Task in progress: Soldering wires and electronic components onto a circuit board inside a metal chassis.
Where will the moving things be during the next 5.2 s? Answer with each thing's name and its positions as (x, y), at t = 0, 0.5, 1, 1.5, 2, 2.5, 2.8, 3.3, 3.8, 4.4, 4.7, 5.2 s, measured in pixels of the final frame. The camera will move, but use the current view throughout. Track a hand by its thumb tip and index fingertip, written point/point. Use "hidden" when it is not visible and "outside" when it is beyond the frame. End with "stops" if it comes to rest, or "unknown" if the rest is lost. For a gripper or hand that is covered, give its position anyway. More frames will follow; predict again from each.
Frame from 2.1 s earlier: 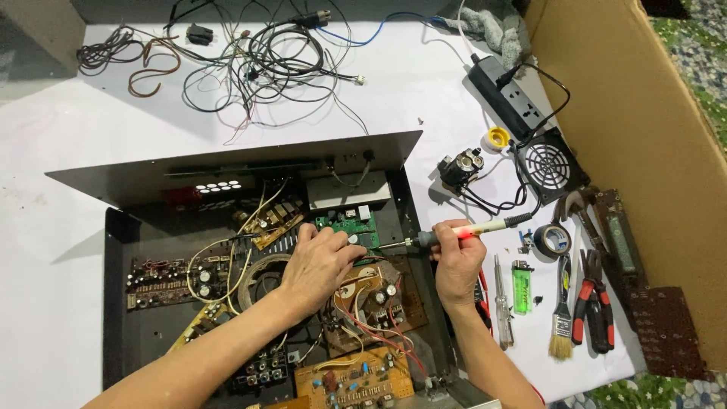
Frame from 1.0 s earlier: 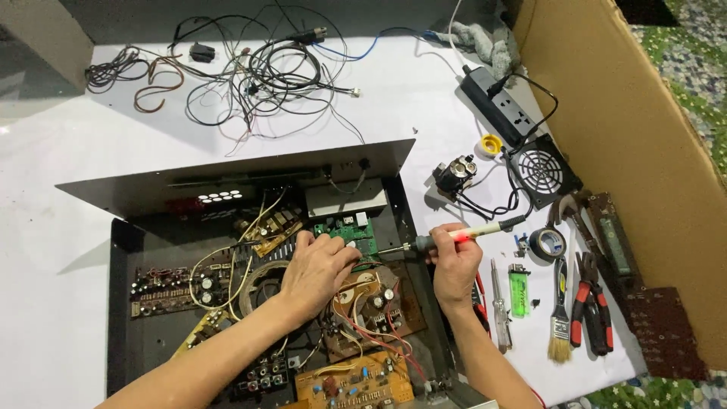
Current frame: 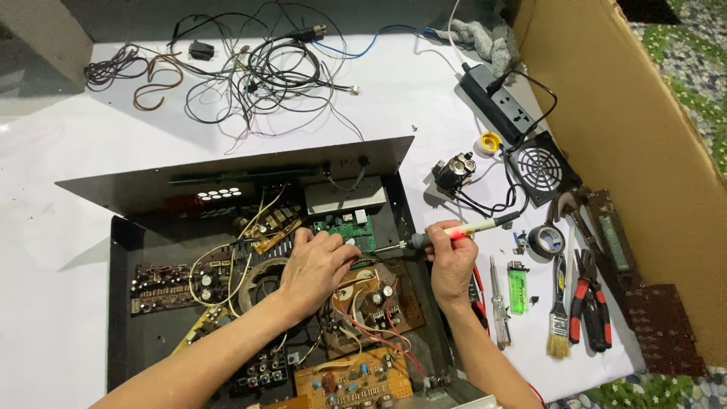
soldering iron with white and grey handle: (443, 235) (451, 232) (450, 238) (447, 237) (447, 237) (448, 238) (449, 238) (427, 241) (417, 241) (418, 241) (431, 238) (433, 240)
left hand: (352, 265)/(354, 257) (348, 249)/(348, 243) (347, 257)/(343, 252) (340, 245)/(337, 244) (320, 251)/(316, 251) (321, 253)/(318, 258) (321, 249)/(319, 254) (324, 250)/(321, 250) (329, 250)/(325, 252) (327, 254)/(322, 255) (321, 249)/(318, 251) (306, 253)/(305, 244)
right hand: (433, 226)/(427, 233) (441, 220)/(430, 228) (439, 226)/(430, 234) (436, 226)/(428, 234) (439, 227)/(430, 233) (440, 227)/(431, 234) (441, 227)/(431, 235) (406, 236)/(401, 231) (401, 241)/(397, 234) (400, 239)/(397, 234) (411, 234)/(405, 230) (419, 243)/(416, 231)

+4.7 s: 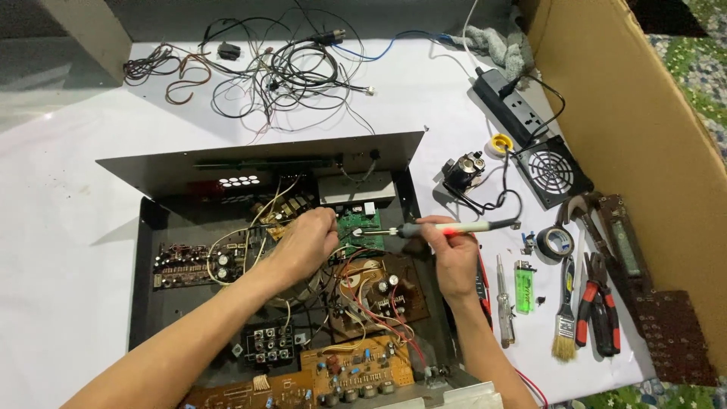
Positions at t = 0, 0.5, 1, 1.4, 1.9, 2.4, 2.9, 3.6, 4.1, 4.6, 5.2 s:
thin dark wire: (363, 251) (363, 251) (363, 251) (350, 253) (333, 255) (342, 246) (334, 252) (330, 251) (326, 247) (329, 250) (332, 252)
left hand: (331, 239)/(328, 241) (317, 241)/(316, 233) (312, 252)/(312, 250) (317, 243)/(314, 241) (266, 211)/(270, 206) (290, 212)/(289, 209) (273, 248)/(280, 246) (281, 253)/(290, 250) (308, 244)/(315, 239) (307, 237)/(315, 230) (310, 246)/(312, 242)
right hand: (418, 225)/(412, 222) (425, 235)/(423, 225) (430, 266)/(434, 255) (316, 251)/(320, 241) (327, 245)/(331, 243) (337, 234)/(340, 230) (328, 243)/(329, 238) (323, 242)/(321, 235) (321, 246)/(318, 239) (320, 244)/(321, 239) (322, 241)/(326, 240)

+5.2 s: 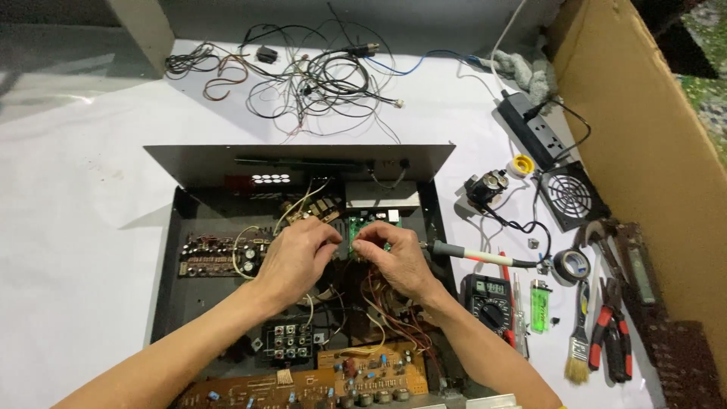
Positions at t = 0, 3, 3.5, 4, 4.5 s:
right hand: (349, 243)/(353, 242) (423, 368)/(410, 365) unknown

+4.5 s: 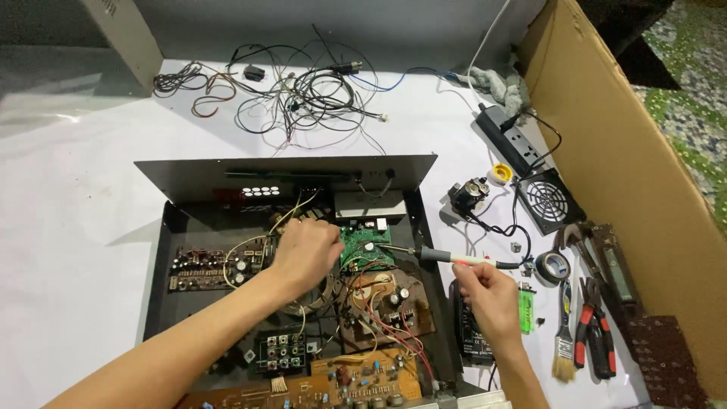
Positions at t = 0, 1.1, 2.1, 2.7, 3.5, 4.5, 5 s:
soldering iron with white and grey handle: (451, 258) (459, 218) (456, 217) (436, 223) stops
left hand: (341, 242)/(330, 257) (362, 248)/(349, 259) (348, 249)/(342, 249) (350, 249)/(352, 245) stops
right hand: (458, 267)/(461, 283) (453, 208)/(448, 215) (443, 214)/(440, 218) (423, 224)/(422, 229) stops

